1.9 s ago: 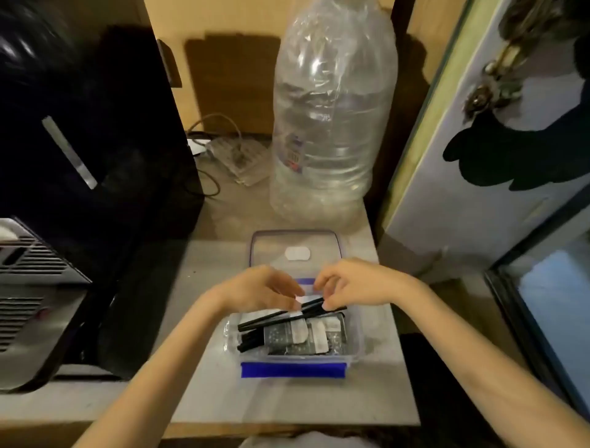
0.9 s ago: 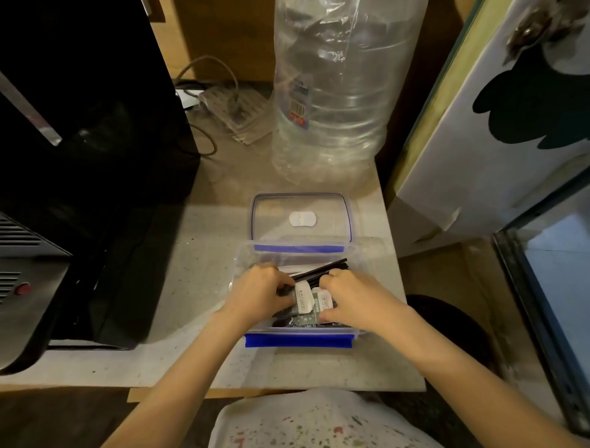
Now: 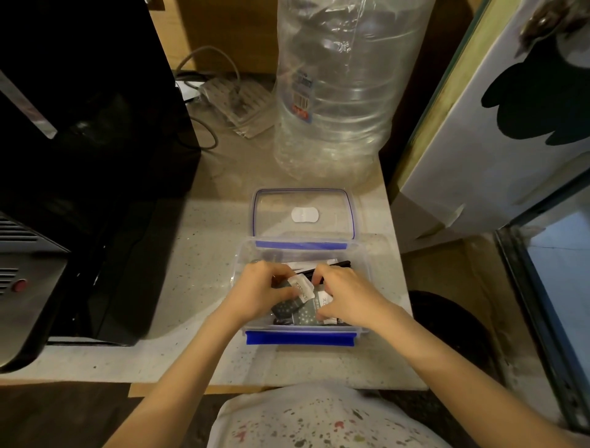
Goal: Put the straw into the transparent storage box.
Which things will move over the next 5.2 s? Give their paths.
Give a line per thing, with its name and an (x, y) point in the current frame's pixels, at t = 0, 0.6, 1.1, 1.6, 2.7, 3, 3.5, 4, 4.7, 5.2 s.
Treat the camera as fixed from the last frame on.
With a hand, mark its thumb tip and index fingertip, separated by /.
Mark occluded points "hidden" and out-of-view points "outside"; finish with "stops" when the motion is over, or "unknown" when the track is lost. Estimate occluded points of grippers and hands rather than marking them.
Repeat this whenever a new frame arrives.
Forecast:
stack of green and white packets: (295, 292) (298, 288) (311, 289) (299, 281) (299, 283) (310, 278) (311, 271) (304, 267) (314, 275) (308, 263)
left hand: (300, 285)/(301, 277) (304, 272)/(306, 270) (309, 265)/(322, 269) (298, 278)/(301, 266) (300, 279)/(304, 272) (307, 278)/(318, 268) (317, 287)/(321, 266) (307, 278)/(310, 258) (318, 279)/(326, 265) (304, 273)/(313, 251)
right hand: (311, 310)/(309, 280) (326, 260)/(321, 252) (308, 278)/(308, 264) (323, 302)/(322, 278) (338, 261)/(333, 251) (331, 256)/(323, 246) (326, 257)/(324, 248) (342, 222)/(335, 211) (314, 255)/(305, 239) (306, 275)/(304, 246)

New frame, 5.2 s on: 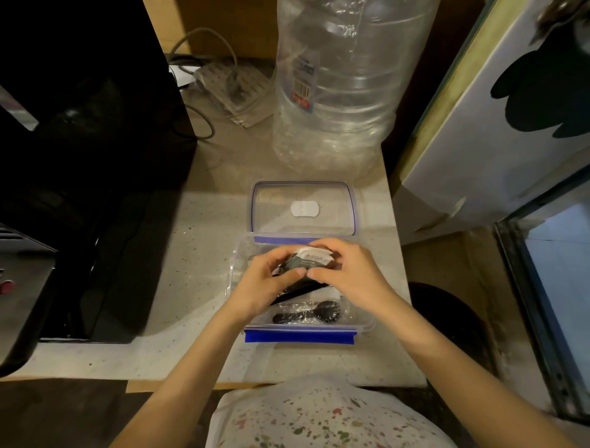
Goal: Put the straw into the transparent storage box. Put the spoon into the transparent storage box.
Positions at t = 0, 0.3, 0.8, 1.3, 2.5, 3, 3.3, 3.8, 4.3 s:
bundle of black straws: (300, 288) (300, 288) (300, 288) (300, 288) (312, 282) (272, 284) (311, 264) stops
stack of green and white packets: (309, 261) (301, 265) (300, 268) (305, 260) (356, 250) (355, 254) (351, 269) (333, 296) (331, 293)
black spoon in clear wrapper: (310, 314) (310, 314) (310, 314) (310, 314) (310, 314) (301, 288) (296, 274) (289, 254) (293, 255)
left hand: (305, 270)/(314, 248) (296, 270)/(301, 246) (296, 270)/(297, 246) (289, 261)/(301, 246) (325, 296)/(330, 282) (339, 310)/(338, 313) (310, 303)/(329, 299) (297, 310)/(324, 295) (290, 313)/(310, 302)
right hand: (307, 272)/(304, 243) (303, 273)/(299, 244) (305, 283)/(305, 250) (307, 269)/(309, 235) (361, 257)/(354, 250) (361, 261)/(355, 259) (356, 275)/(351, 268) (342, 296)/(338, 290) (333, 292)/(333, 287)

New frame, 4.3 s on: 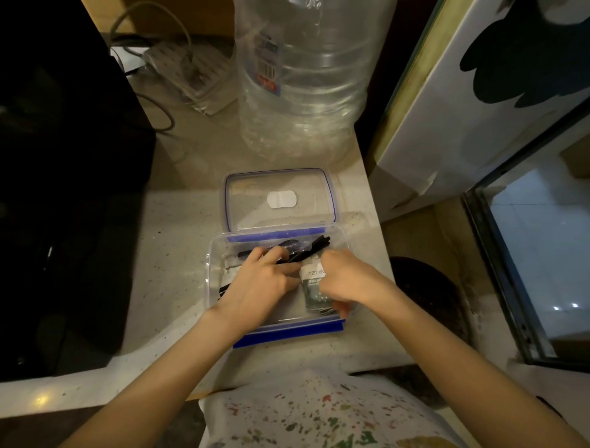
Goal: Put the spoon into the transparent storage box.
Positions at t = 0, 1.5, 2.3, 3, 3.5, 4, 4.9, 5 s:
bundle of black straws: (291, 259) (290, 261) (289, 261) (286, 260) (276, 262) (273, 268) (280, 266) (278, 268)
stack of green and white packets: (317, 286) (317, 298) (317, 293) (321, 297) stops
black spoon in clear wrapper: (275, 248) (275, 248) (275, 248) (275, 248) (290, 250) (278, 251) (303, 289) (303, 288)
left hand: (278, 309)/(297, 297) (294, 287)/(308, 283) (289, 290)/(306, 280) (290, 289)/(305, 283) (291, 296)/(315, 279) (271, 291)/(270, 282) (271, 287)/(265, 275) (271, 288)/(266, 277)
right hand: (319, 284)/(319, 278) (303, 287)/(296, 287) (315, 289)/(308, 295) (307, 274)/(303, 256) (296, 237)/(306, 246) (286, 238)/(295, 261) (315, 267)/(313, 252) (309, 272)/(305, 263)

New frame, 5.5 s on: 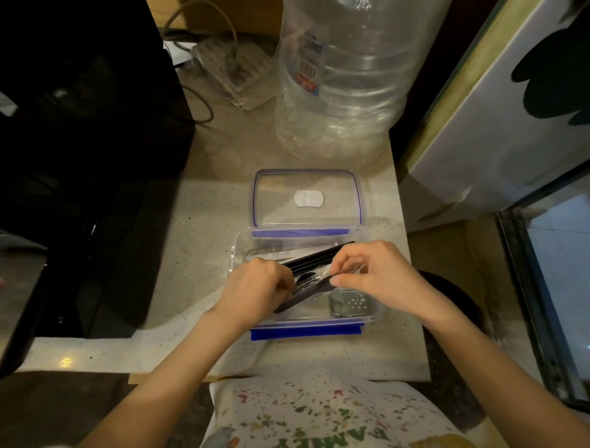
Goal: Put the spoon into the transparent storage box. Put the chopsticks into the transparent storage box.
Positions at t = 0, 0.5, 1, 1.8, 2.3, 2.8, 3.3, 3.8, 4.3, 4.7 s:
black spoon in clear wrapper: (308, 292) (303, 292) (310, 287) (297, 289) (302, 286) (296, 300) (296, 302) (297, 308) stops
left hand: (290, 283)/(298, 283) (298, 293)/(303, 283) (302, 294)/(313, 278) (279, 274)/(278, 282) (291, 287)/(288, 287) (285, 294)/(289, 292) (274, 292)/(282, 291) (277, 291)/(284, 292) (280, 287)/(283, 289) (280, 287)/(288, 287)
right hand: (327, 281)/(325, 275) (318, 279)/(316, 263) (319, 280)/(311, 268) (318, 289)/(312, 284) (325, 291)/(318, 284) (301, 300)/(297, 283) (309, 290)/(300, 285) (309, 300)/(306, 293) (309, 293)/(307, 292) (342, 263)/(333, 254)

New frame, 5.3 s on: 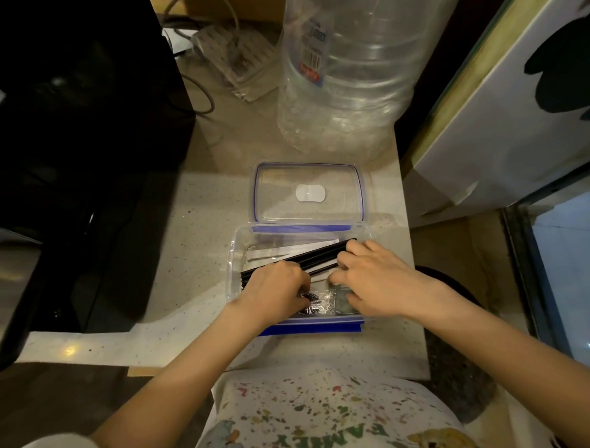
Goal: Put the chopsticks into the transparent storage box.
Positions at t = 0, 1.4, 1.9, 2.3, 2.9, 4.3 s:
bundle of black straws: (301, 260) (303, 267) (302, 259) (304, 248) (354, 206) (286, 275)
white paper-wrapped sticks: (291, 248) (291, 248) (291, 248) (291, 248) (291, 248) (304, 242)
left hand: (311, 296)/(310, 287) (285, 274)/(283, 263) (289, 264)/(285, 264) (290, 254)/(290, 255) (301, 264)/(305, 253) (284, 246)/(282, 247)
right hand: (337, 288)/(321, 273) (323, 263)/(316, 256) (324, 252)/(321, 254) (314, 253)/(313, 245) (337, 233)/(332, 235) (322, 260)/(302, 250)

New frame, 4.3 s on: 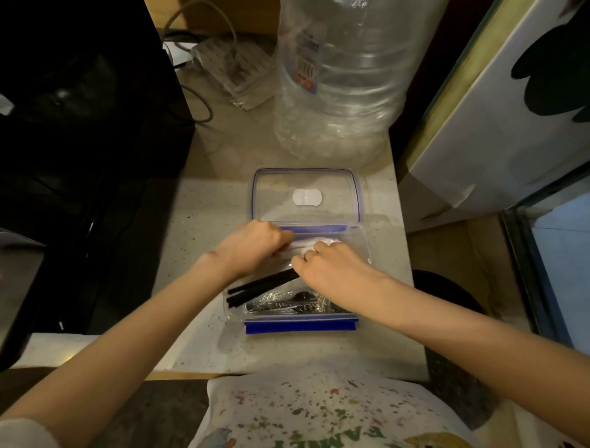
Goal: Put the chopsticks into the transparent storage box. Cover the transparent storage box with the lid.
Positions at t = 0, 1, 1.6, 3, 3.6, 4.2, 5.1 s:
bundle of black straws: (283, 277) (294, 271) (297, 268) (300, 273) (297, 277) stops
left hand: (281, 249)/(279, 250) (291, 278)/(298, 268) (286, 272)/(281, 267) (289, 279)/(286, 274) (271, 251)/(271, 249) (265, 262)/(266, 245) (276, 248)/(275, 246)
right hand: (318, 262)/(299, 252) (324, 261)/(308, 246) (325, 264)/(309, 256) (335, 274)/(322, 272) (316, 249)/(312, 251) (323, 280)/(320, 268) (324, 259)/(318, 252)

